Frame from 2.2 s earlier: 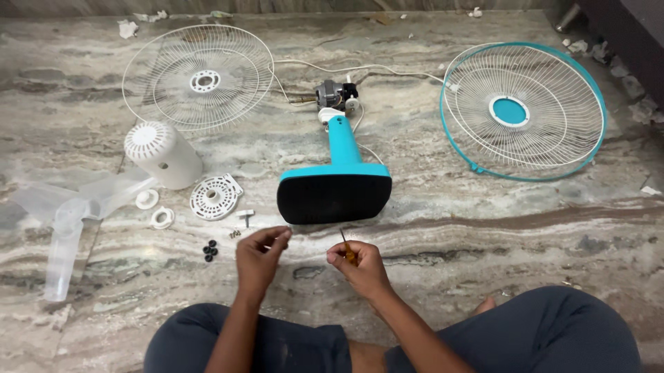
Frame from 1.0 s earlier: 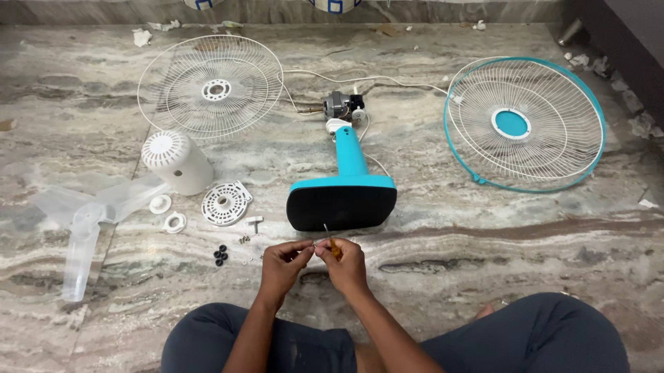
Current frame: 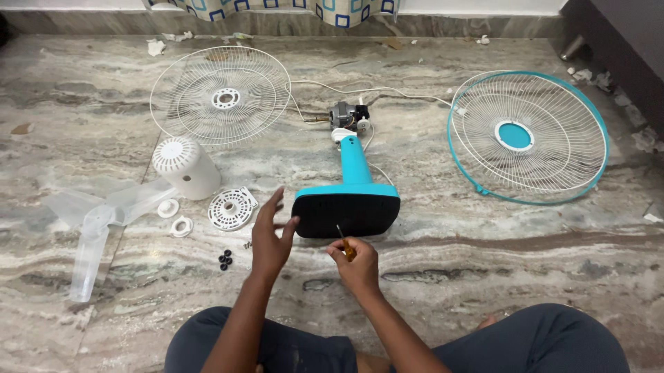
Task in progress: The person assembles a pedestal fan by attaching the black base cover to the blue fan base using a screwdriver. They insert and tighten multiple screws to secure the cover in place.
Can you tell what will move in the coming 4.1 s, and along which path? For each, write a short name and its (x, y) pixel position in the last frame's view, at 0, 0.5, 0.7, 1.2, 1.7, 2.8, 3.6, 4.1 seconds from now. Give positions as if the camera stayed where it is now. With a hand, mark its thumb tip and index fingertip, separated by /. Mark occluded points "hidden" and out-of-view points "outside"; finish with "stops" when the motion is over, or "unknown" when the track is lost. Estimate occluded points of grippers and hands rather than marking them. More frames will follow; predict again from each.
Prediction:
blue fan stand with black base cover and motor: (354, 185) (372, 188) stops
amber-handled screwdriver: (345, 246) (361, 240) (367, 227) (352, 221) (352, 221) (356, 221) (345, 223) (347, 223)
small metal washer: hidden hidden (348, 225) hidden hidden (332, 217) hidden hidden
left hand: (296, 218)/(281, 188) (331, 220)/(332, 200) (328, 220)/(329, 198) (328, 216)/(330, 197) (329, 218)/(331, 197) (327, 217)/(329, 196) (324, 221)/(331, 196) (321, 222)/(329, 197)
right hand: (329, 248)/(333, 250) (341, 241)/(345, 240) (348, 229)/(350, 228) (332, 220)/(337, 216) stops

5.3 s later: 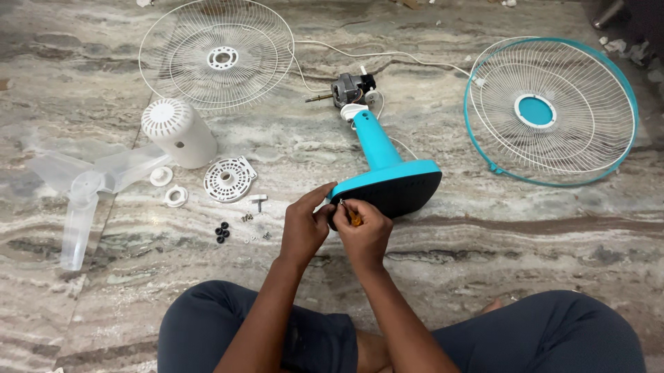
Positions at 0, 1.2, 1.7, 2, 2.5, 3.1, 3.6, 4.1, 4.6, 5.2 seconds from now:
amber-handled screwdriver: (353, 216) (365, 223) (357, 230) (349, 236) (347, 239) (359, 236) (378, 236) (372, 241) (372, 242) (378, 239)
small metal washer: (341, 202) (335, 218) (326, 234) hidden hidden hidden (342, 238) (339, 243) (343, 241) (347, 240)
left hand: (326, 207)/(334, 182) (322, 218)/(320, 208) (322, 234)/(321, 222) (319, 237)/(312, 225) (230, 220)/(222, 215) (238, 195)/(232, 192) (326, 236)/(339, 233) (332, 239)/(342, 236) (336, 241)/(344, 238) (337, 243)/(336, 229)
right hand: (342, 204)/(346, 201) (336, 222)/(334, 224) (324, 239)/(334, 229) (322, 242)/(326, 238) (321, 243)/(326, 240) (327, 242)/(332, 238) (344, 243)/(346, 239) (340, 249)/(342, 244) (341, 250)/(343, 244) (350, 241)/(349, 238)

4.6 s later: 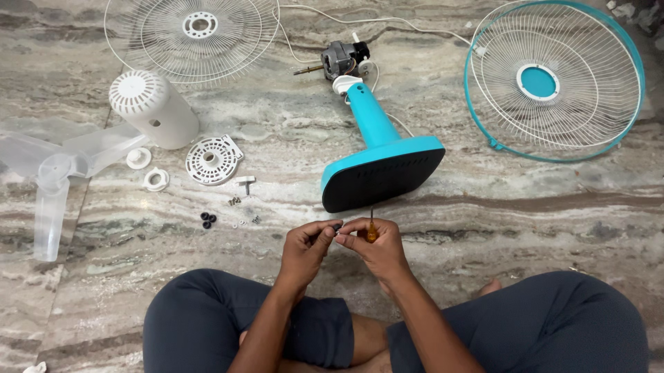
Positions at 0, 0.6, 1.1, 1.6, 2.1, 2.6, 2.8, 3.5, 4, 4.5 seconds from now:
amber-handled screwdriver: (371, 229) (378, 226) (363, 234) (352, 241) (354, 238) (356, 236) (358, 237) (364, 232) stops
small black rubber foot: (336, 227) (333, 225) (330, 236) (329, 240) hidden hidden hidden hidden (330, 232) (333, 235)
left hand: (333, 228)/(341, 224) (335, 231)/(333, 215) (333, 240)/(331, 228) (336, 242)/(340, 234) (334, 241)/(339, 239) (334, 238)/(337, 241) (330, 232)/(332, 234) (341, 239)/(341, 234) (336, 238)/(330, 229) (336, 239)/(335, 228)
right hand: (339, 238)/(341, 232) (348, 229)/(347, 225) (343, 241)/(342, 237) (341, 244)/(343, 236) (340, 245)/(342, 238) (344, 243)/(346, 237) (352, 249)/(355, 247) (342, 237)/(340, 239) (345, 233)/(344, 235) (340, 236)/(340, 234)

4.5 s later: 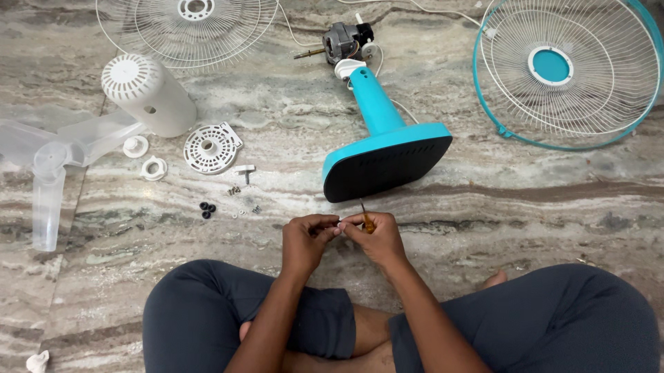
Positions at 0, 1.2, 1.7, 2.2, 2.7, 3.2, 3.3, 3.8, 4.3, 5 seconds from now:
amber-handled screwdriver: (367, 220) (366, 215) (369, 208) (370, 238) (364, 243) stops
right hand: (342, 226)/(341, 224) (339, 222)/(341, 219) (369, 234)/(364, 206) (357, 237)/(359, 232) (351, 243)/(353, 236) stops

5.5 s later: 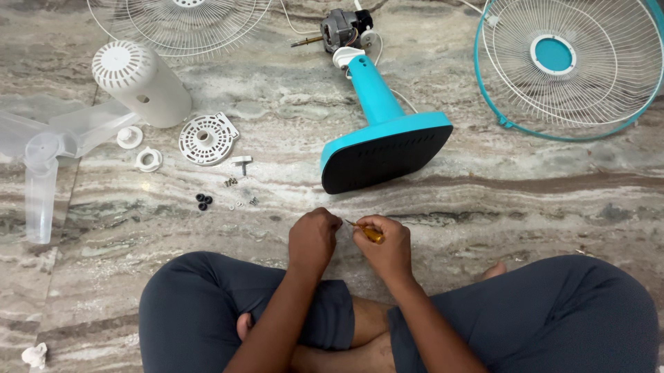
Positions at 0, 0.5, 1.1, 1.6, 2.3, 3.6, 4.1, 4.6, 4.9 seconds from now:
left hand: (332, 225)/(339, 223) (338, 221)/(331, 221) (339, 224)/(336, 218) (338, 223)/(335, 217) (338, 223)/(335, 218) (337, 222)/(335, 218) (346, 228)/(333, 222) stops

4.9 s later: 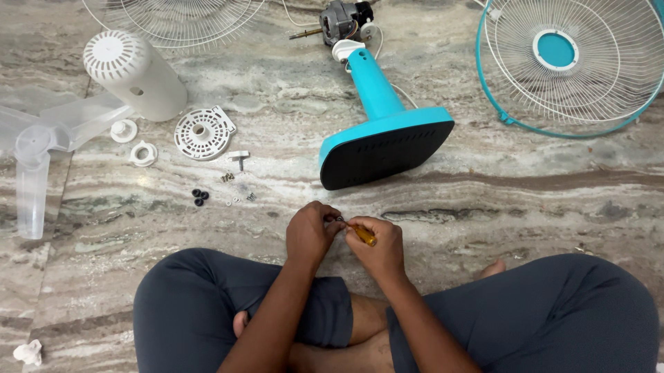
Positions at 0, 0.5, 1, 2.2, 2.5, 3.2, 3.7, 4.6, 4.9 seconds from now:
amber-handled screwdriver: (360, 231) (358, 233) (359, 232) (356, 236) (355, 236) (352, 228) (344, 223) (368, 218) (373, 213)
right hand: (348, 229)/(349, 220) (347, 232)/(348, 222) (346, 230)/(347, 219) (344, 233)/(345, 222) (344, 233)/(344, 222) (342, 227)/(340, 222) (339, 224)/(338, 219) (350, 209)/(349, 201) (350, 212)/(353, 206)

